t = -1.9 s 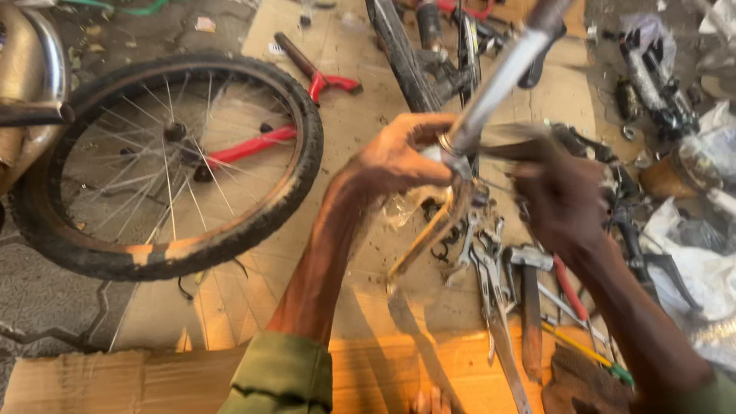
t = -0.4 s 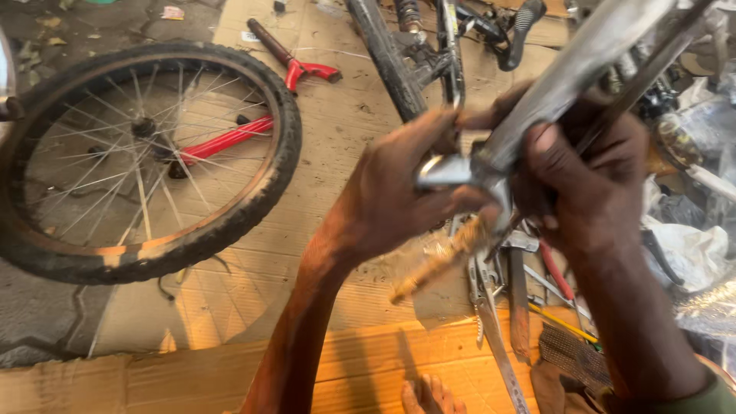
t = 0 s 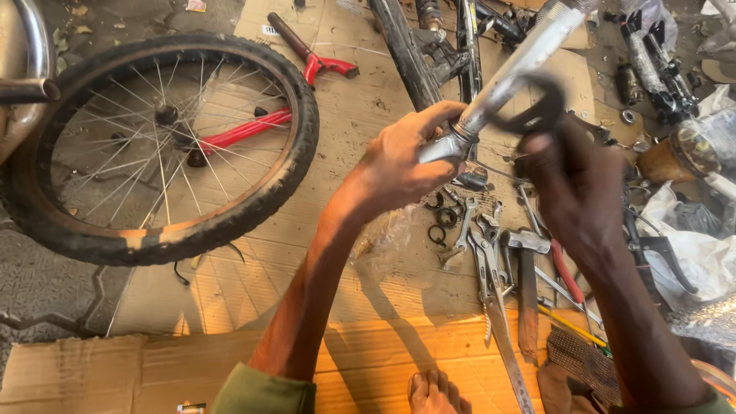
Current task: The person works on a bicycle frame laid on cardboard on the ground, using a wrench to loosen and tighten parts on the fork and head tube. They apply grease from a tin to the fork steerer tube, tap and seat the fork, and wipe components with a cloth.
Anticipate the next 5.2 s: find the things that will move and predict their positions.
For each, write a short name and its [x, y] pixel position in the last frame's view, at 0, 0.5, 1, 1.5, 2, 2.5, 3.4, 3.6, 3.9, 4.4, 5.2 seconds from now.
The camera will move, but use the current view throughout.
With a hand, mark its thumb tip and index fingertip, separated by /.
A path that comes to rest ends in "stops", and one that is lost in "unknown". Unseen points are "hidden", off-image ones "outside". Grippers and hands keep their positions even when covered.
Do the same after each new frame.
silver bicycle fork: [455, 147] [447, 138] [428, 137] [428, 127] [424, 120] [437, 120] [422, 132] [427, 135] [402, 125] [405, 130] [438, 125]
large dark open-ended wrench: [543, 144] [514, 146] [616, 113] [525, 120] [491, 127] [487, 132] [480, 140] [499, 144] [480, 152] [555, 98] [585, 77]
left hand: [454, 165]/[464, 116] [452, 158]/[462, 111] [428, 159]/[439, 108] [434, 158]/[423, 96] [445, 140]/[428, 91] [460, 135]/[439, 86] [423, 148]/[424, 95] [423, 137]/[437, 99] [432, 155]/[403, 87] [423, 156]/[421, 110] [459, 142]/[448, 94]
right hand: [544, 136]/[527, 141] [527, 144]/[522, 126] [603, 107]/[554, 120] [522, 116]/[509, 127] [496, 125]/[495, 116] [506, 74]/[508, 97] [494, 119]/[464, 117] [503, 124]/[468, 121] [491, 132]/[460, 133] [491, 116]/[477, 117] [512, 83]/[508, 99]

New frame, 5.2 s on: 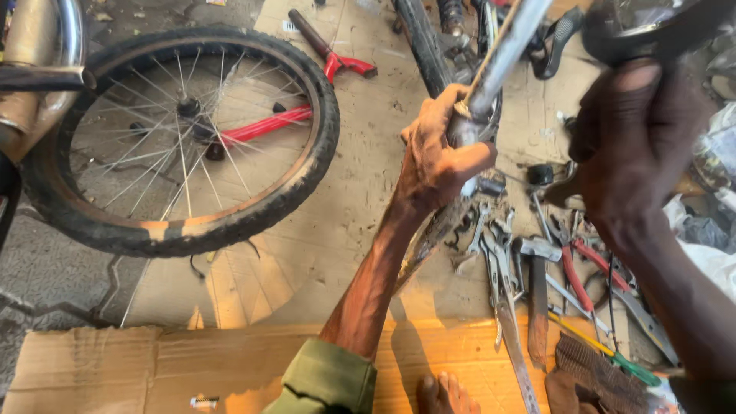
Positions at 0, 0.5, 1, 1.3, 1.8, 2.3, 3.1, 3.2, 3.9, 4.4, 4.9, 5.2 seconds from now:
silver bicycle fork: [463, 131] [463, 128] [483, 128] [494, 134] [475, 133] [469, 129] [466, 130] [463, 128] [489, 133] [488, 132] [499, 135] [498, 140]
large dark open-ended wrench: [621, 92] [527, 127] [588, 82] [537, 122] [533, 131] [545, 120] [565, 99] [627, 97] [641, 103] [550, 130] [569, 116] [535, 137]
left hand: [485, 149]/[475, 101] [486, 145]/[479, 99] [505, 146]/[490, 95] [519, 155]/[510, 104] [501, 148]/[491, 105] [482, 146]/[484, 108] [478, 149]/[485, 111] [479, 147]/[486, 112] [517, 149]/[500, 103] [511, 152]/[498, 108] [522, 151]/[509, 102] [517, 155]/[510, 112]
right hand: [547, 94]/[539, 109] [538, 114]/[540, 130] [581, 90]/[570, 117] [529, 105]/[533, 125] [545, 127]/[536, 133] [555, 119]/[540, 120] [571, 83]/[547, 114] [574, 83]/[558, 115] [646, 74]/[610, 117] [553, 112]/[551, 132] [578, 123]/[577, 140] [554, 142]/[557, 151]

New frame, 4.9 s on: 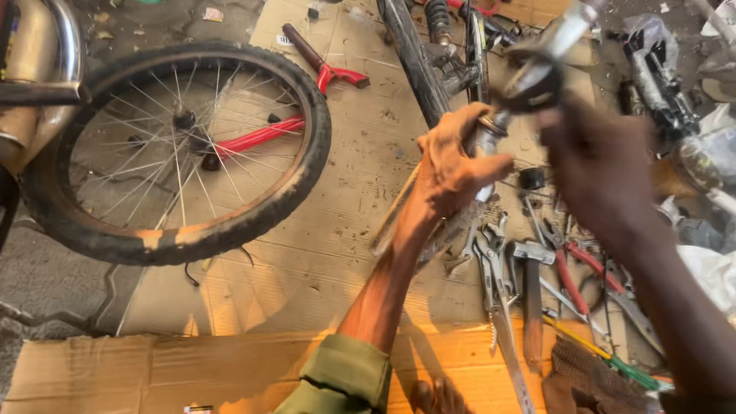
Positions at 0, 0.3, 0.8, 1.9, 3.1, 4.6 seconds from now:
silver bicycle fork: [485, 140] [485, 145] [487, 143] [438, 157] [439, 125] [466, 124]
large dark open-ended wrench: [552, 121] [521, 143] [531, 138] [542, 177] [543, 125] [566, 108]
left hand: [507, 156]/[494, 109] [502, 159]/[496, 118] [505, 164]/[500, 112] [458, 180]/[453, 121] [461, 138]/[466, 104] [482, 142]/[488, 108]
right hand: [560, 128]/[561, 144] [540, 147]/[544, 156] [530, 135]/[526, 147] [545, 154]/[513, 170] [525, 113]/[513, 112] [577, 106]/[549, 124]

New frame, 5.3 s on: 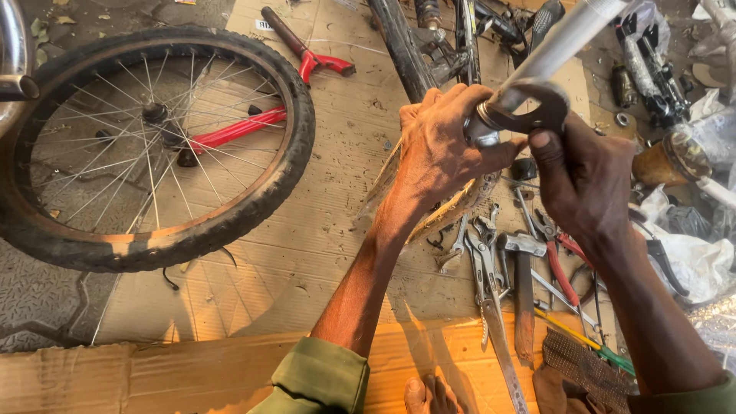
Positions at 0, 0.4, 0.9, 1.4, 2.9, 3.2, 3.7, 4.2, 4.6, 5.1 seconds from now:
silver bicycle fork: [483, 129] [483, 130] [485, 130] [430, 138] [325, 87] [331, 117] [352, 126] [345, 121] [350, 121] [360, 119]
large dark open-ended wrench: [550, 144] [540, 142] [575, 139] [552, 304] [510, 327] stops
round open grease tin: [670, 161] [670, 161] [670, 161] [670, 161] [578, 168] [421, 233] [407, 240] stops
left hand: [524, 153]/[497, 98] [529, 149]/[503, 101] [526, 148]/[503, 105] [457, 141]/[447, 98] [356, 107]/[351, 69] [359, 138]/[355, 94] [372, 140]/[368, 108] [371, 131]/[353, 123] [377, 124]/[355, 114] [385, 129]/[369, 134]
right hand: [544, 128]/[532, 123] [536, 133]/[528, 135] [540, 122]/[530, 125] [502, 258]/[503, 284] [538, 208]/[602, 154] [397, 270]/[452, 209] [480, 242]/[447, 218] [448, 283]/[456, 211] [443, 247]/[414, 230] [440, 241]/[436, 242]

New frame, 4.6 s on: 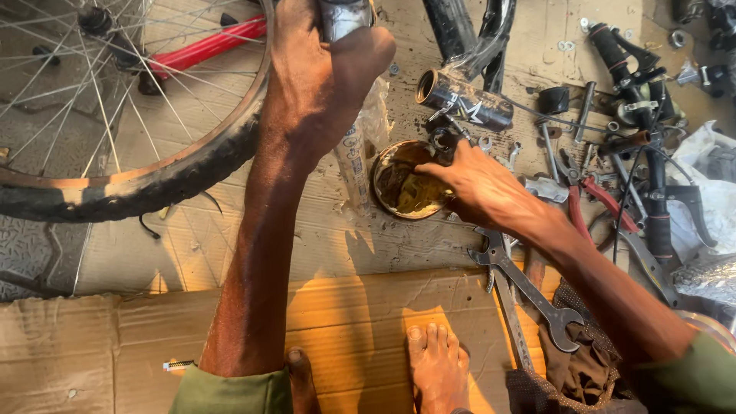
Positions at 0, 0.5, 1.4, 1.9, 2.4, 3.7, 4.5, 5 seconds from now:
silver bicycle fork: [346, 23] [361, 20] [373, 24] [369, 22] [343, 35] [364, 57] hidden hidden
left hand: [384, 27]/[354, 13] [395, 36]/[372, 44] [407, 38]/[390, 21] outside outside outside unknown
right hand: [453, 190]/[422, 170] [449, 182]/[445, 184] [457, 216]/[452, 175] [488, 219]/[484, 163] [495, 205]/[472, 150] [440, 105]/[414, 14] [472, 154]/[465, 101] [459, 234]/[440, 208]

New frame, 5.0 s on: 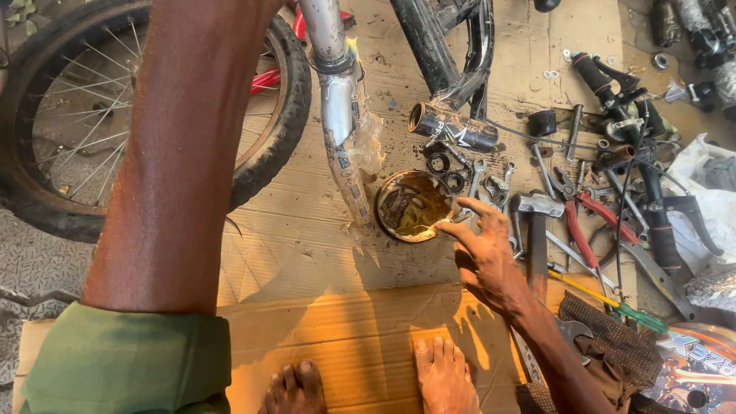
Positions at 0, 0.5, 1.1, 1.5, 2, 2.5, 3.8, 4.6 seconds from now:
silver bicycle fork: hidden [340, 98] [321, 122] [314, 112] [304, 132] [312, 117] [290, 122] [247, 102]
right hand: [461, 251]/[440, 226] [588, 148]/[464, 112] [454, 128]/[375, 88] [384, 167]/[343, 92] [395, 166]/[344, 66] [434, 95]/[362, 44] [422, 70]/[323, 51] [470, 159]/[393, 99]

